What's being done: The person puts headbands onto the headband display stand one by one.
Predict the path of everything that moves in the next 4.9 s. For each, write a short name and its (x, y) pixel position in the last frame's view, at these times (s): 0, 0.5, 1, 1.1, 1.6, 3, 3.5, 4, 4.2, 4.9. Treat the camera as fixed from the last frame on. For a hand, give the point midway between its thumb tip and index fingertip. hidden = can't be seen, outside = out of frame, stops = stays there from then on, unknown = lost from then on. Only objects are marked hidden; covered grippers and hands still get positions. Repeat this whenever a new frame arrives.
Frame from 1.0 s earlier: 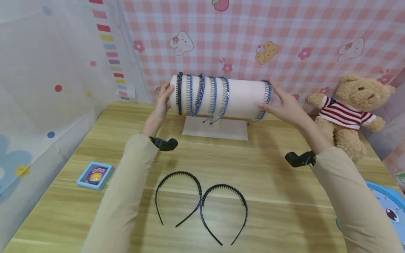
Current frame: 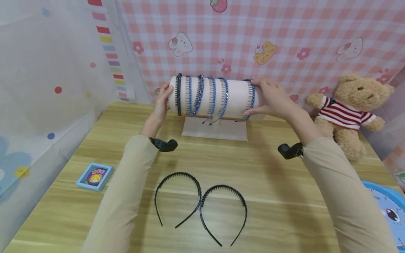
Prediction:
light blue beaded headband: (252, 98) (239, 99) stops
dark blue rhinestone headband: (223, 187) (223, 187) (223, 187) (223, 187) (223, 187) (280, 110) (266, 101) stops
right hand: (245, 98) (233, 96) (237, 92) (237, 97) (225, 179) (274, 107) (264, 97) (263, 94) (264, 99) (260, 103)

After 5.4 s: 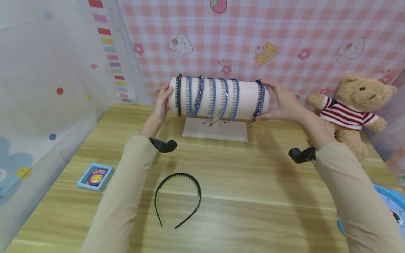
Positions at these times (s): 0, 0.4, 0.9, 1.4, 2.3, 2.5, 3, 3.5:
dark blue rhinestone headband: (261, 100) (251, 99) (247, 99) stops
black toothed headband with blue rhinestones: (180, 174) (180, 174) (180, 174) (180, 174) (226, 149) (249, 140) (280, 121) hidden
right hand: (256, 100) (248, 98) (245, 97) (202, 148) (236, 158) (255, 149) (273, 119) unknown

